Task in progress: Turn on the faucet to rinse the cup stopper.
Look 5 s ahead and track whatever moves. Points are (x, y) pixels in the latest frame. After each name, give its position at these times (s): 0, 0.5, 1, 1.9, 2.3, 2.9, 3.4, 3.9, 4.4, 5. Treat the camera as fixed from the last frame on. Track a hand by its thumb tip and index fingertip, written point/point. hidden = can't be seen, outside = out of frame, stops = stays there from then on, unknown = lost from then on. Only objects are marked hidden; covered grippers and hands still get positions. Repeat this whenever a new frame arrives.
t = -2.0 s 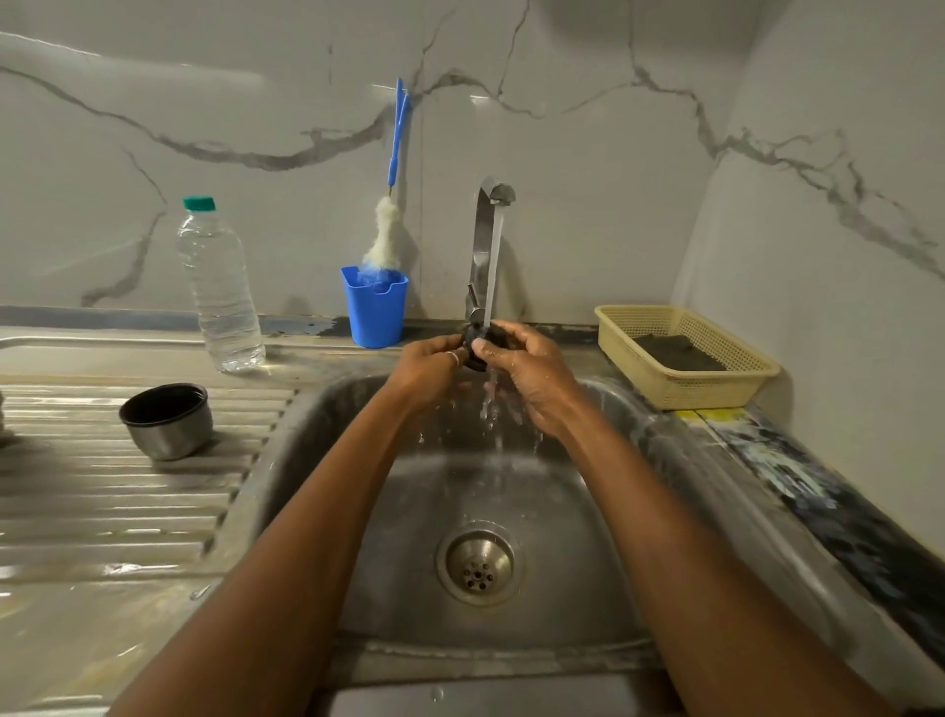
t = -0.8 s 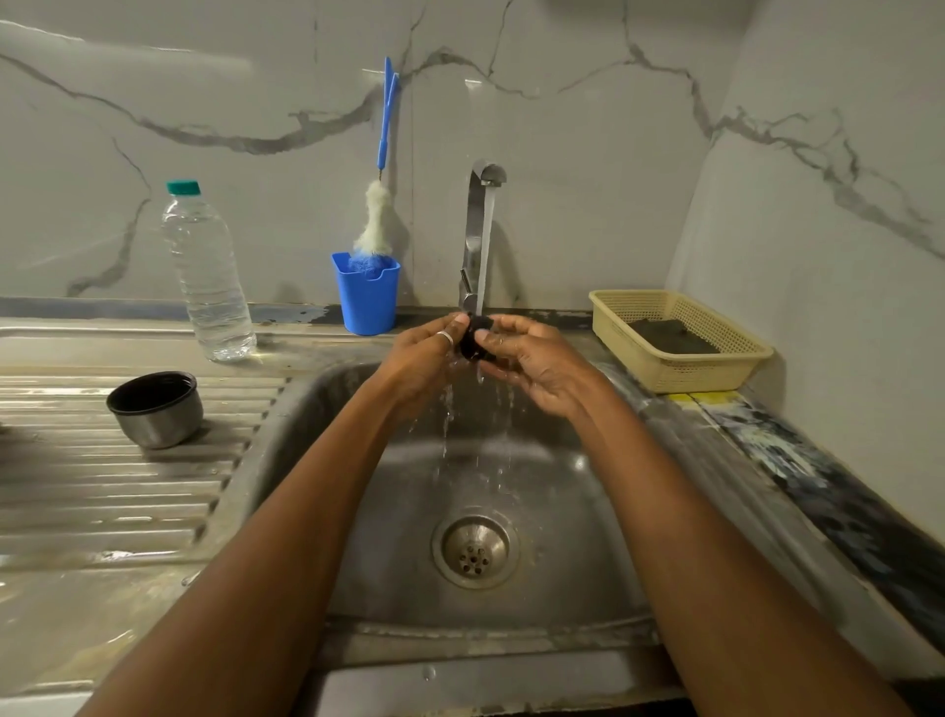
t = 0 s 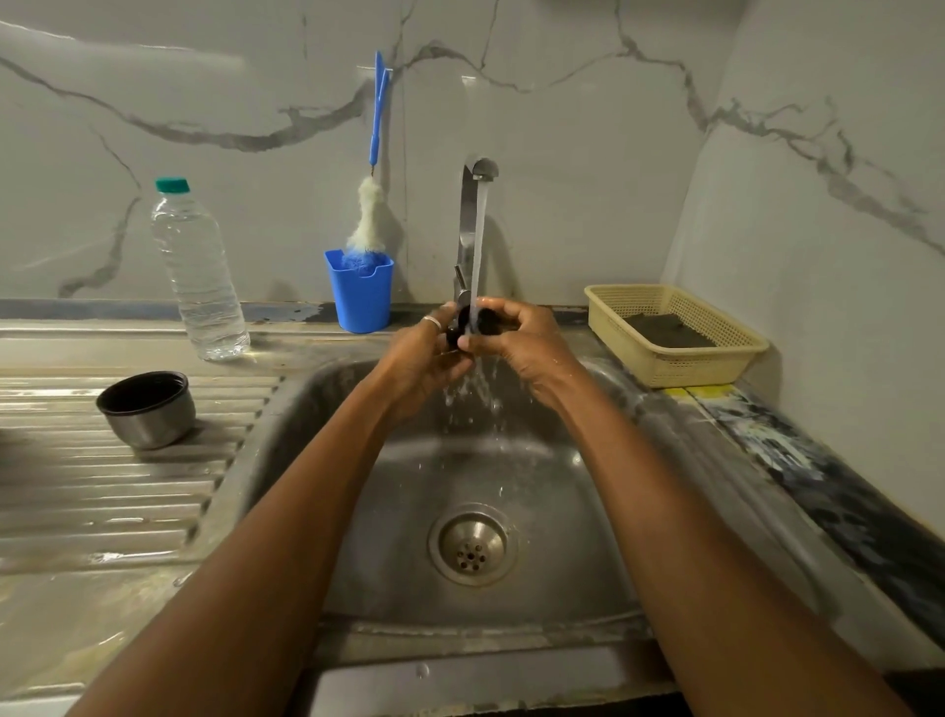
black thermos stopper: (470, 325) (473, 337) (462, 344) (481, 346) (456, 351) (469, 343) (449, 354) (393, 356) (155, 419) (66, 393)
left hand: (449, 312)/(471, 326) (457, 328)/(472, 335) (451, 332)/(472, 337) (466, 343)/(481, 325) (441, 303)/(450, 282) (455, 310)/(468, 271) (430, 373)/(439, 336) (362, 390)/(373, 343) (22, 480)/(89, 414) outside/(11, 400)
right hand: (461, 343)/(476, 302) (479, 330)/(485, 311) (460, 344)/(462, 319) (455, 370)/(469, 332) (446, 365)/(454, 341) (464, 351)/(478, 326) (449, 362)/(454, 343) (380, 374)/(392, 352) (72, 470)/(116, 436) (6, 416)/(31, 384)

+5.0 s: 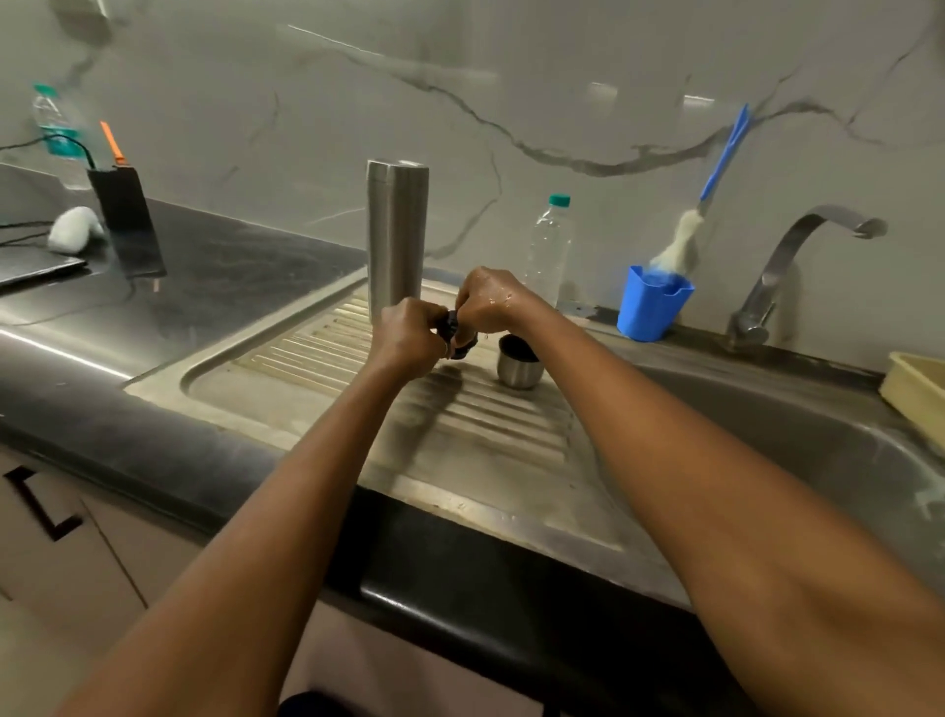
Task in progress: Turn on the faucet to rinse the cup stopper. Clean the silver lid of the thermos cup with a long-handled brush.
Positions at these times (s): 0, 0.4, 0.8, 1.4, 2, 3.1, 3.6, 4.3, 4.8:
silver cup-shaped thermos lid: (520, 361) (520, 361) (514, 360) (627, 342) (654, 346) (659, 357) (659, 359) (659, 350) (688, 353)
blue long-handled bottle brush: (691, 222) (691, 222) (691, 222) (691, 222) (689, 220) (726, 154) (723, 156) (783, 153) (932, 331)
left hand: (449, 345)/(455, 331) (447, 353)/(445, 322) (461, 348)/(467, 341) (643, 367)/(611, 335) (671, 365)/(638, 335) (677, 376)/(643, 345) (677, 377)/(644, 345) (677, 364)/(643, 340) (685, 344)/(696, 347)
right hand: (455, 340)/(462, 323) (455, 344)/(466, 330) (495, 371)/(513, 348) (619, 308)/(625, 327) (666, 243)/(686, 243) (716, 183)/(730, 181) (711, 186)/(725, 184) (765, 184)/(765, 194) (879, 335)/(890, 322)

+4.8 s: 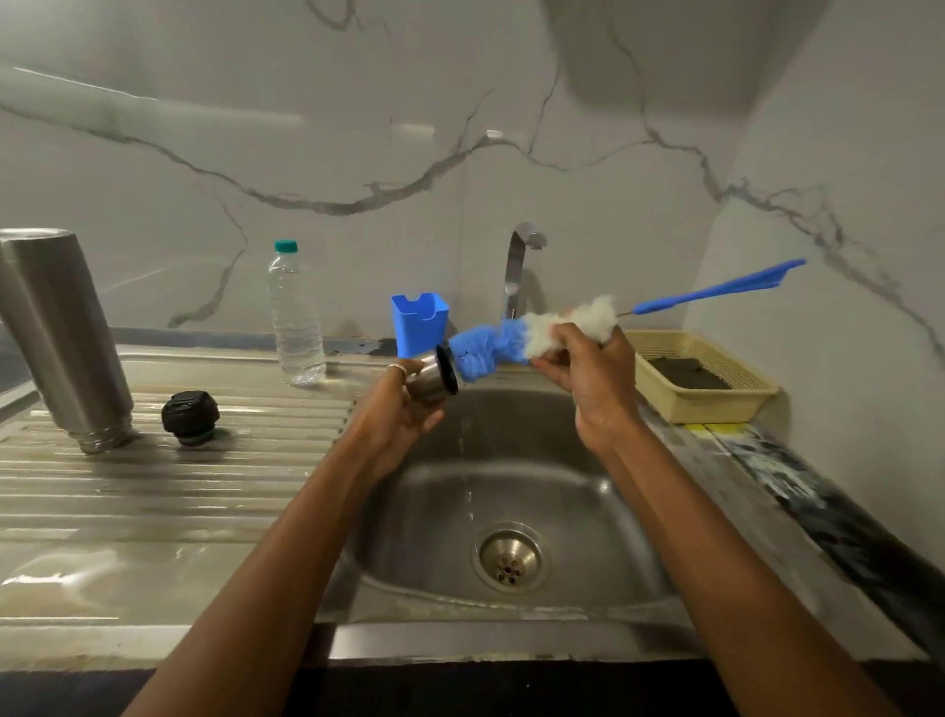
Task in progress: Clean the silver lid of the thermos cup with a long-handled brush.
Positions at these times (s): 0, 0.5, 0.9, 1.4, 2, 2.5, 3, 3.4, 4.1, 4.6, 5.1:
silver cup-shaped thermos lid: (431, 375) (420, 393) (417, 393) (414, 391) (419, 401) (403, 396) (413, 396) (436, 400) (420, 395) (401, 392) (360, 371)
blue long-handled bottle brush: (591, 319) (513, 380) (504, 392) (504, 386) (489, 426) (506, 405) (522, 386) (535, 389) (513, 395) (503, 378) (462, 398)
left hand: (421, 369)/(436, 369) (403, 361)/(431, 376) (404, 366)/(427, 380) (405, 371)/(418, 379) (417, 372)/(427, 385) (399, 358)/(419, 370) (402, 361)/(425, 378) (426, 386)/(434, 391) (413, 380)/(421, 384) (390, 378)/(398, 379) (346, 350)/(343, 351)
right hand: (554, 331)/(563, 318) (483, 391)/(483, 370) (476, 397)/(474, 377) (474, 397)/(473, 372) (471, 407)/(443, 405) unknown

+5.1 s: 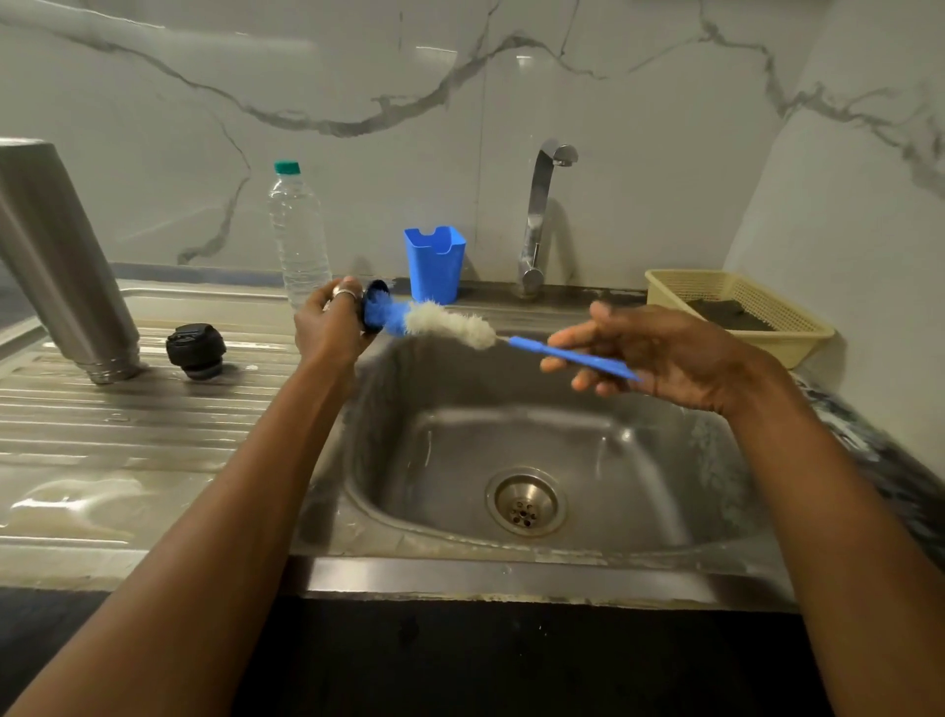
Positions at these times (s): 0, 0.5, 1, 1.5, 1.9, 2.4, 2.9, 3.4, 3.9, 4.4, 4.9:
silver cup-shaped thermos lid: (369, 306) (375, 307) (385, 308) (373, 308) (366, 307) (376, 306) (370, 302) (377, 311) (418, 317) (403, 309) (401, 300)
blue long-handled bottle brush: (475, 331) (485, 331) (488, 345) (480, 335) (472, 330) (472, 357) (491, 346) (478, 355) (494, 357) (522, 322) (474, 330)
left hand: (353, 283)/(351, 284) (362, 287)/(362, 281) (372, 288)/(375, 281) (363, 290)/(368, 287) (361, 290)/(366, 286) (365, 289)/(368, 286) (358, 283)/(359, 286) (367, 280)/(370, 293) (408, 290)/(416, 300) (387, 285)/(400, 298) (382, 281)/(406, 289)
right hand: (588, 314)/(555, 342) (520, 345)/(533, 345) (528, 356)/(547, 391) (528, 352)/(541, 363) (521, 356)/(532, 364) (513, 359)/(533, 392) (530, 349)/(537, 384) (490, 376)/(500, 331) (482, 363)/(493, 347) (520, 324)/(525, 295) (487, 324)/(476, 316)

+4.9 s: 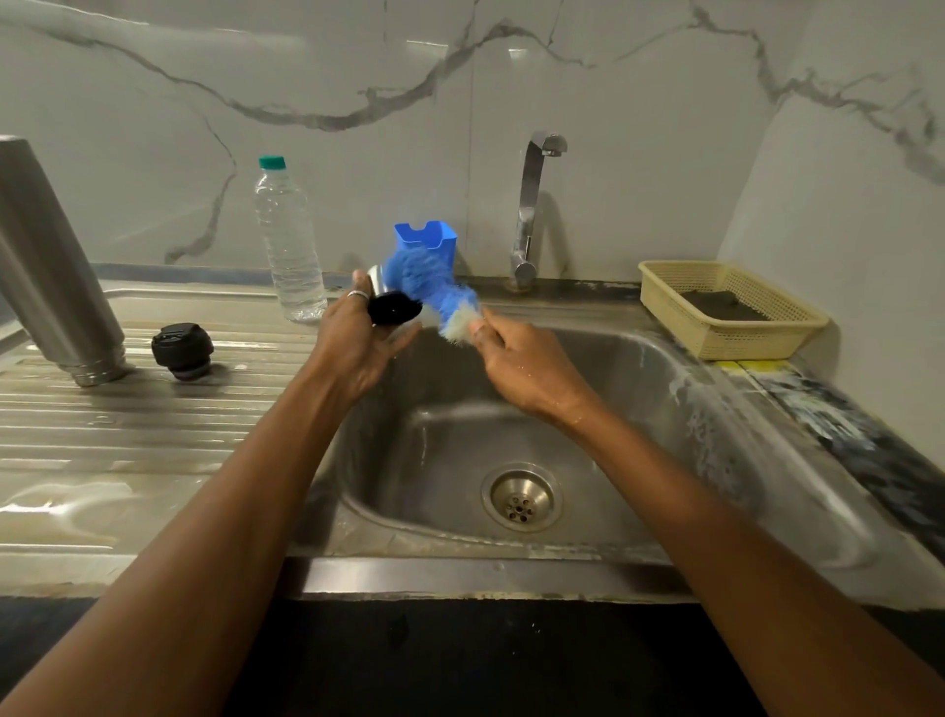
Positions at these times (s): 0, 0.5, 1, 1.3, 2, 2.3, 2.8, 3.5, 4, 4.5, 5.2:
silver cup-shaped thermos lid: (390, 296) (391, 296) (395, 297) (397, 298) (408, 294) (409, 283) (397, 294) (392, 289) (390, 301) (391, 299) (384, 304)
blue long-handled bottle brush: (464, 325) (468, 326) (476, 324) (478, 323) (483, 322) (491, 320) (467, 323) (459, 320) (446, 327) stops
left hand: (370, 277)/(395, 284) (354, 272)/(399, 287) (379, 276)/(401, 288) (377, 284)/(403, 291) (392, 268)/(414, 281) (398, 276)/(415, 280) (383, 290)/(401, 285) (364, 259)/(398, 269) (362, 266)/(405, 271) (364, 256)/(412, 267) (370, 276)/(395, 272)
right hand: (477, 318)/(466, 311) (481, 320)/(474, 307) (488, 317)/(480, 314) (488, 319)/(488, 302) (493, 318)/(491, 308) (502, 315)/(499, 303) (480, 320)/(475, 301) (475, 320)/(465, 333) (462, 325)/(455, 317) (466, 320)/(452, 324) (457, 330)/(448, 318)

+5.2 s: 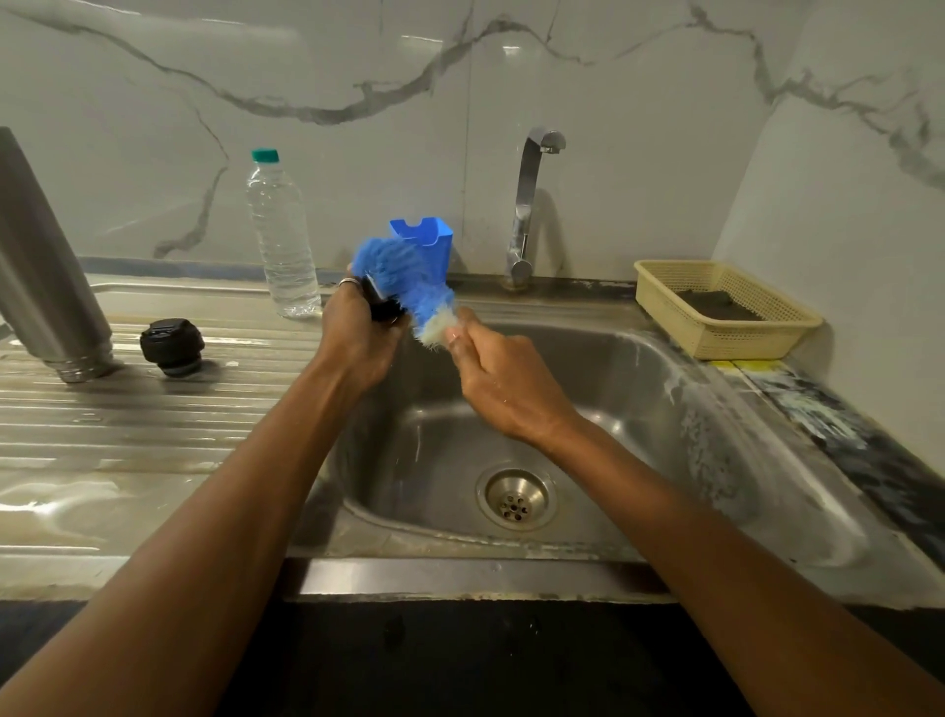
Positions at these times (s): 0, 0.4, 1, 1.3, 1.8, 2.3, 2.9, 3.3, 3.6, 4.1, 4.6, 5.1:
silver cup-shaped thermos lid: (380, 300) (384, 289) (386, 281) (377, 293) (379, 291) (383, 303) (375, 304) (375, 308) (400, 297) (378, 288) (373, 295) (379, 298)
blue long-handled bottle brush: (440, 328) (461, 328) (464, 327) (442, 327) (451, 332) (449, 331) (442, 338) (443, 337) (464, 328) (455, 329) (445, 334) (444, 332)
left hand: (366, 272)/(391, 268) (346, 259)/(387, 269) (353, 244)/(391, 267) (344, 252)/(392, 264) (326, 257)/(381, 275) (331, 253)/(399, 279) (323, 253)/(386, 278) (328, 244)/(383, 277) (398, 272)/(405, 283) (359, 267)/(387, 270) (315, 260)/(370, 277) (336, 256)/(388, 278)
right hand: (454, 328)/(445, 315) (469, 324)/(461, 343) (474, 325)/(470, 348) (458, 327)/(446, 341) (463, 329)/(458, 353) (460, 325)/(452, 339) (455, 334)/(448, 362) (453, 333)/(444, 349) (471, 319)/(459, 349) (464, 322)/(461, 367) (453, 330)/(448, 368) (454, 329)/(448, 356)

